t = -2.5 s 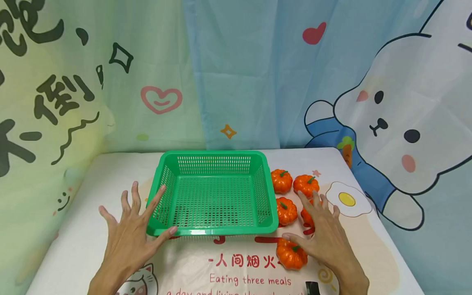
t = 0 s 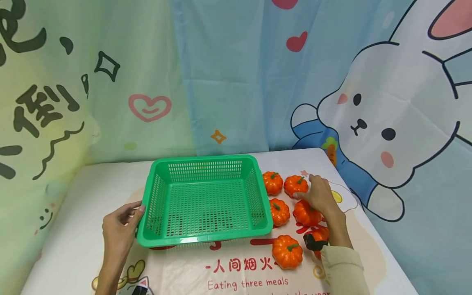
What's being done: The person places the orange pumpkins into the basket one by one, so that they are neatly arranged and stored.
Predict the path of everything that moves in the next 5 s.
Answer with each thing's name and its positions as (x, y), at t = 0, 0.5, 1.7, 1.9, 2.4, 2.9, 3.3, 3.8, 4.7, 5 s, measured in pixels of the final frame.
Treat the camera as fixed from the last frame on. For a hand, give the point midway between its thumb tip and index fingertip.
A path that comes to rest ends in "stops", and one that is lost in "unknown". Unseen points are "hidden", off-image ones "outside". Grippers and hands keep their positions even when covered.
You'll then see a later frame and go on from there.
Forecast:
small orange pumpkin: (296, 186) (296, 186) (295, 186) (295, 185) (300, 186) (303, 186) (303, 186) (301, 188) (289, 188) (286, 187)
right hand: (305, 184) (301, 183) (296, 182) (297, 182) (301, 182) (303, 183) (303, 183) (302, 185) (289, 185) (285, 184)

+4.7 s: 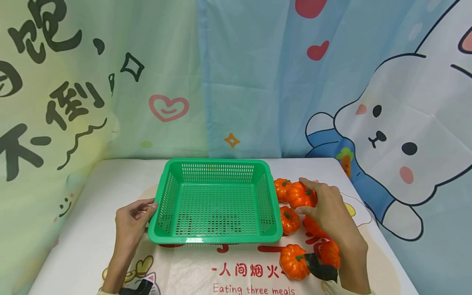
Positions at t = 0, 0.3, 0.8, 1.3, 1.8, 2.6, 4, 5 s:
small orange pumpkin: (300, 196) (298, 195) (287, 197) (276, 198) (264, 203) (246, 207) (224, 214) (203, 219)
right hand: (300, 194) (297, 192) (286, 193) (276, 195) (265, 198) (247, 203) (225, 211) (205, 217)

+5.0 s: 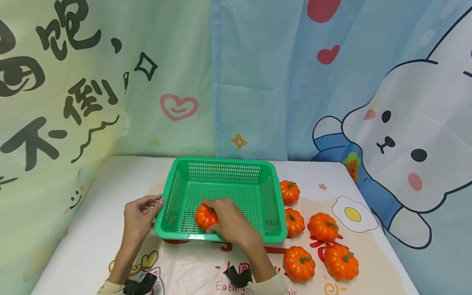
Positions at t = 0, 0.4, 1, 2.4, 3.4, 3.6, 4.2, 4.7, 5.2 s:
small orange pumpkin: (208, 216) (202, 217) (194, 219) (188, 221) stops
right hand: (210, 215) (205, 215) (198, 216) (191, 208) (211, 206) (215, 202) (234, 194) (255, 189) (273, 184)

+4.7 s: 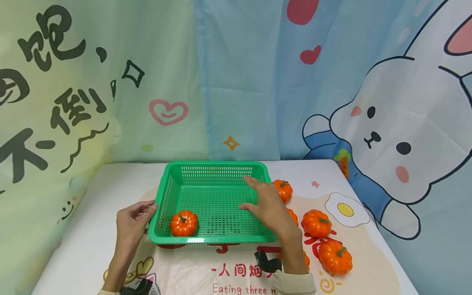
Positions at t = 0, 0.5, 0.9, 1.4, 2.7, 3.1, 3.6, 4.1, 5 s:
right hand: (247, 190) (265, 184) (281, 181) (290, 183) (288, 187) (287, 189) (284, 191) (286, 188) (291, 187)

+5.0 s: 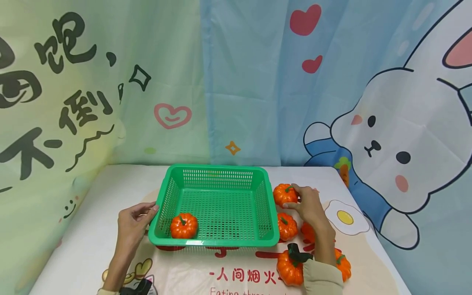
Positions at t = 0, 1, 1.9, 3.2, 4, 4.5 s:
small orange pumpkin: (285, 196) (291, 193) (285, 190) (255, 190) (240, 194) (230, 194)
right hand: (291, 192) (297, 190) (292, 187) (263, 186) (247, 190) (237, 190)

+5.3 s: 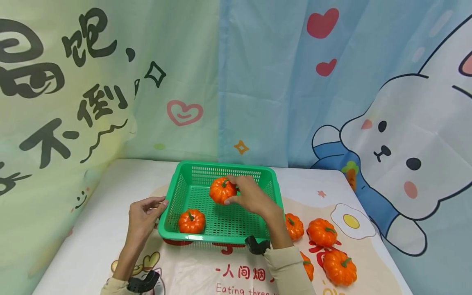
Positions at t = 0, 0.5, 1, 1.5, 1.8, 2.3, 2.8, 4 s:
small orange pumpkin: (223, 191) (216, 190) (209, 188) (203, 188) (198, 188) (197, 192) (198, 197) (198, 197)
right hand: (230, 190) (223, 188) (216, 187) (210, 190) (206, 193) (204, 194) (204, 196) (210, 198)

